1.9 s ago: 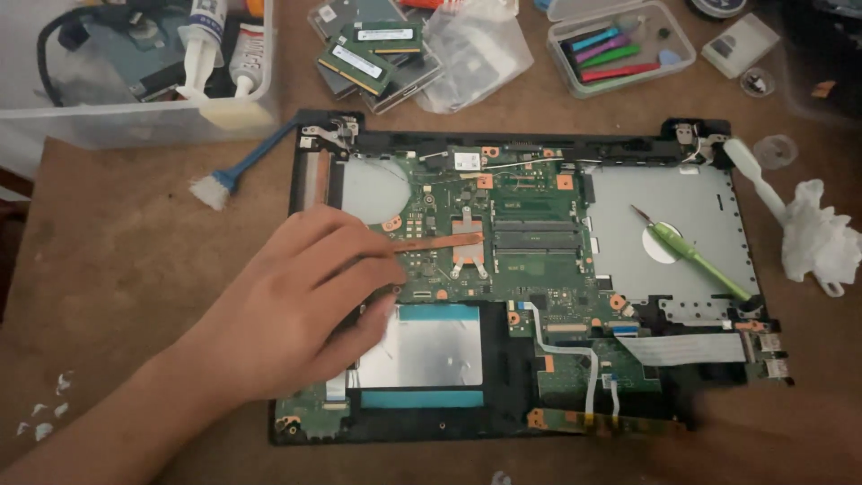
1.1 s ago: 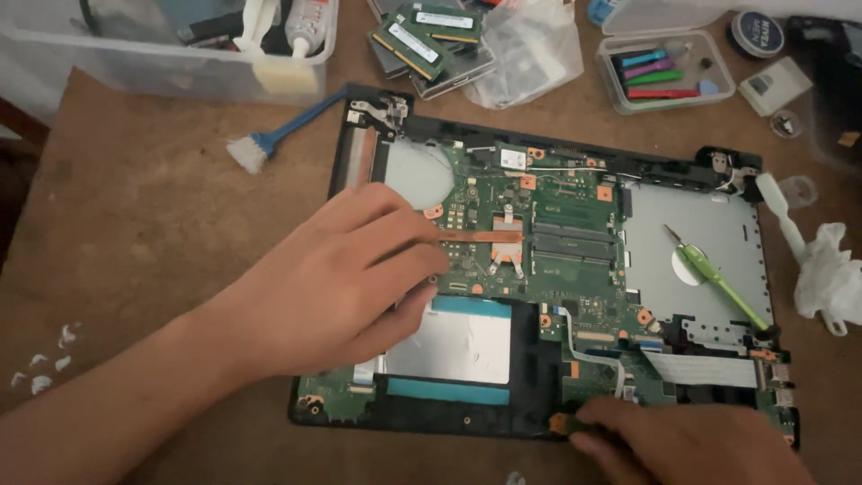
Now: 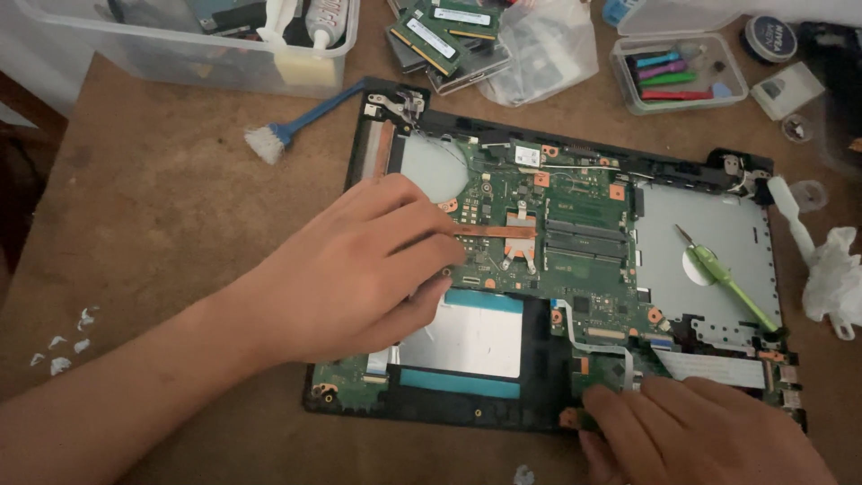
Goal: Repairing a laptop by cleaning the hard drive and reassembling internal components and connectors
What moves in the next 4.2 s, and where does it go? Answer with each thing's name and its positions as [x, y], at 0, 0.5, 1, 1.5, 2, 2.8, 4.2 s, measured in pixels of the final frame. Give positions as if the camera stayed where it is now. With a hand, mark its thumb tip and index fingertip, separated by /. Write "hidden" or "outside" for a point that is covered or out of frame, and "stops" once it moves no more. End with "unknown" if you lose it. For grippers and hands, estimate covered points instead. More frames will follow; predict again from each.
narrow green circuit board with two thin ribbon cables: [590, 420] [625, 404] [765, 421] [688, 374] [661, 368] [604, 305] [614, 315]
left hand: [447, 275]/[455, 261] [450, 273]/[458, 261] [463, 286]/[467, 275] [518, 413]/[527, 361] [509, 408]/[524, 403] [476, 295]/[470, 326] [472, 294]/[475, 313]
right hand: [587, 438]/[596, 404] [619, 432]/[607, 409] [821, 394]/[819, 375] [737, 326]/[718, 334] [657, 347]/[632, 359] [637, 333]/[621, 332] [622, 337]/[618, 348]

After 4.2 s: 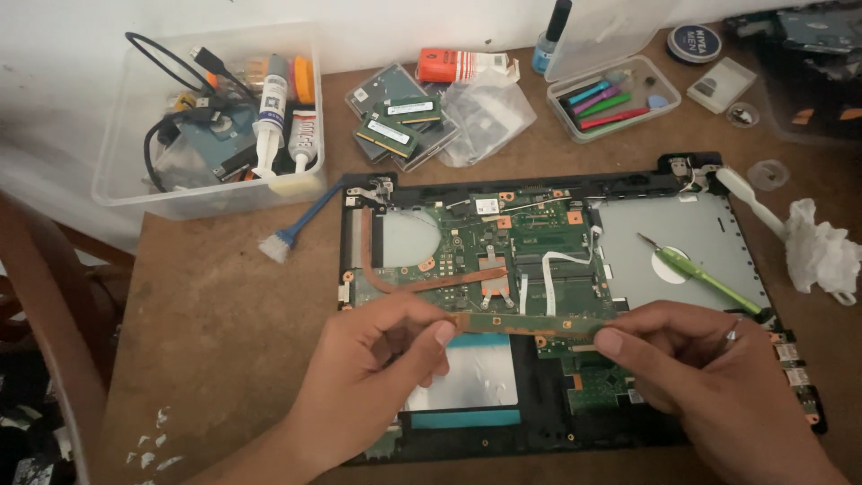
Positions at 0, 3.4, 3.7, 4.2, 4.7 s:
USB port board with wide white ribbon cable: [792, 370] [741, 371] [762, 373] [814, 372] [806, 363]
left hand: [447, 328]/[456, 343] [434, 434]/[433, 425] [470, 389]/[467, 394] [451, 390]/[460, 425] [456, 377]/[465, 411]
right hand: [604, 338]/[604, 349] [726, 392]/[706, 345] [728, 389]/[727, 359] [786, 381]/[800, 365] [789, 374]/[789, 340]

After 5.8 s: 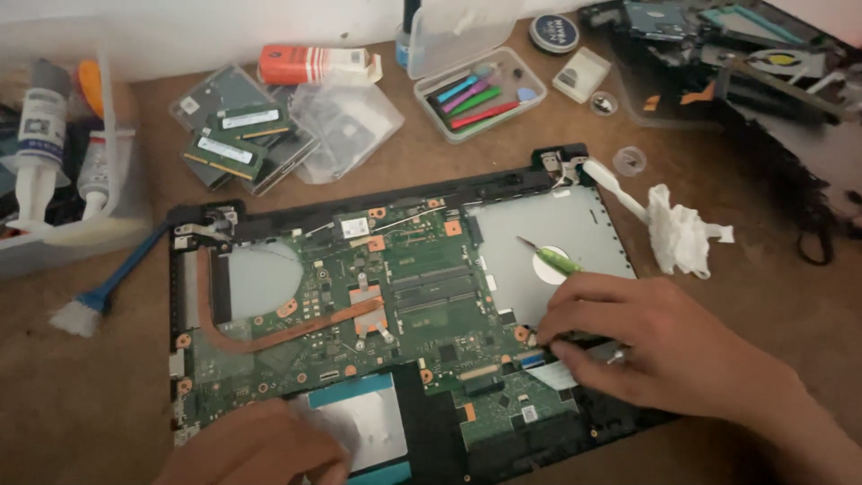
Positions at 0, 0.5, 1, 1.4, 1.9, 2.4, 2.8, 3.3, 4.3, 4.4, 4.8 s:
USB port board with wide white ribbon cable: [606, 361] [649, 360] stops
lime green screwdriver: [566, 267] [566, 267] [582, 259] [497, 434] [527, 302] [492, 276] [477, 316] [476, 329] [476, 339] stops
thin metal pry tool: hidden hidden hidden hidden [731, 271] [619, 270] [611, 278] [605, 283] stops
left hand: [256, 440]/[236, 475] [312, 458]/outside [345, 449]/[341, 443] [488, 439]/[481, 410] [502, 338]/[520, 312] [509, 305]/[509, 290] [501, 336]/[491, 319] [502, 340]/[496, 322] [502, 345]/[497, 342] stops
right hand: [555, 347]/[542, 346] [609, 303]/[591, 305] [600, 289]/[588, 257] [529, 434]/[552, 425] [725, 231]/[623, 278] [598, 279]/[600, 290] [590, 304]/[599, 297] [581, 307]/[588, 304] [583, 303]/[591, 306] [582, 303]/[591, 307] [577, 307]/[582, 309]

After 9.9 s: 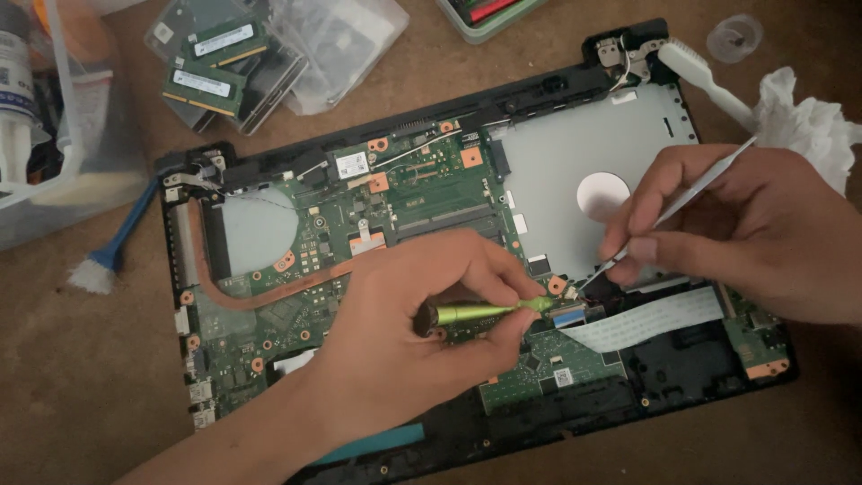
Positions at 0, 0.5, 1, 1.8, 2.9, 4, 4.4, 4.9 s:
lime green screwdriver: [485, 310] [486, 310] [486, 311] [486, 309] [457, 297] [278, 31] [328, 81] [354, 96]
thin metal pry tool: [667, 214] [672, 215] [673, 214] [673, 213] [673, 208] [661, 197] [657, 203] [652, 208]
left hand: [526, 316]/[508, 313] [527, 315]/[511, 311] [526, 316]/[510, 312] [525, 315]/[509, 312] [511, 304]/[491, 293] [314, 40]/[283, 44] [354, 85]/[335, 80] outside
right hand: [638, 246]/[634, 243] [635, 246]/[640, 248] [635, 247]/[641, 247] [637, 242]/[639, 245] [642, 233]/[652, 227] [639, 219]/[641, 192] [634, 222]/[637, 200] [629, 217]/[628, 198]

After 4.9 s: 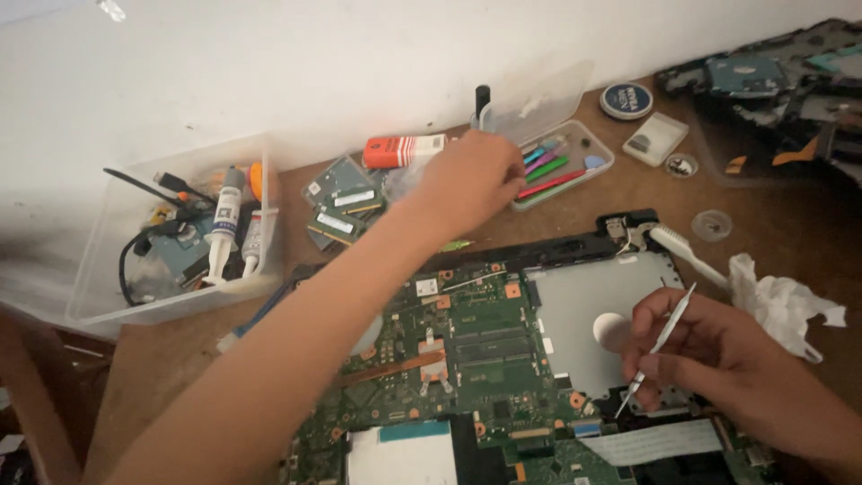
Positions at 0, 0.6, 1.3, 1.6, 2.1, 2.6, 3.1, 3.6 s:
light blue screwdriver: [535, 155] [529, 156] [524, 147] [492, 121] [475, 380] [504, 416] [510, 404] [522, 404]
left hand: [512, 183]/[509, 186] [496, 170]/[497, 156] [493, 152]/[489, 141] [466, 127]/[466, 115] [429, 363]/[435, 339] [470, 416]/[468, 399] [479, 410]/[478, 399] [491, 414]/[495, 404]

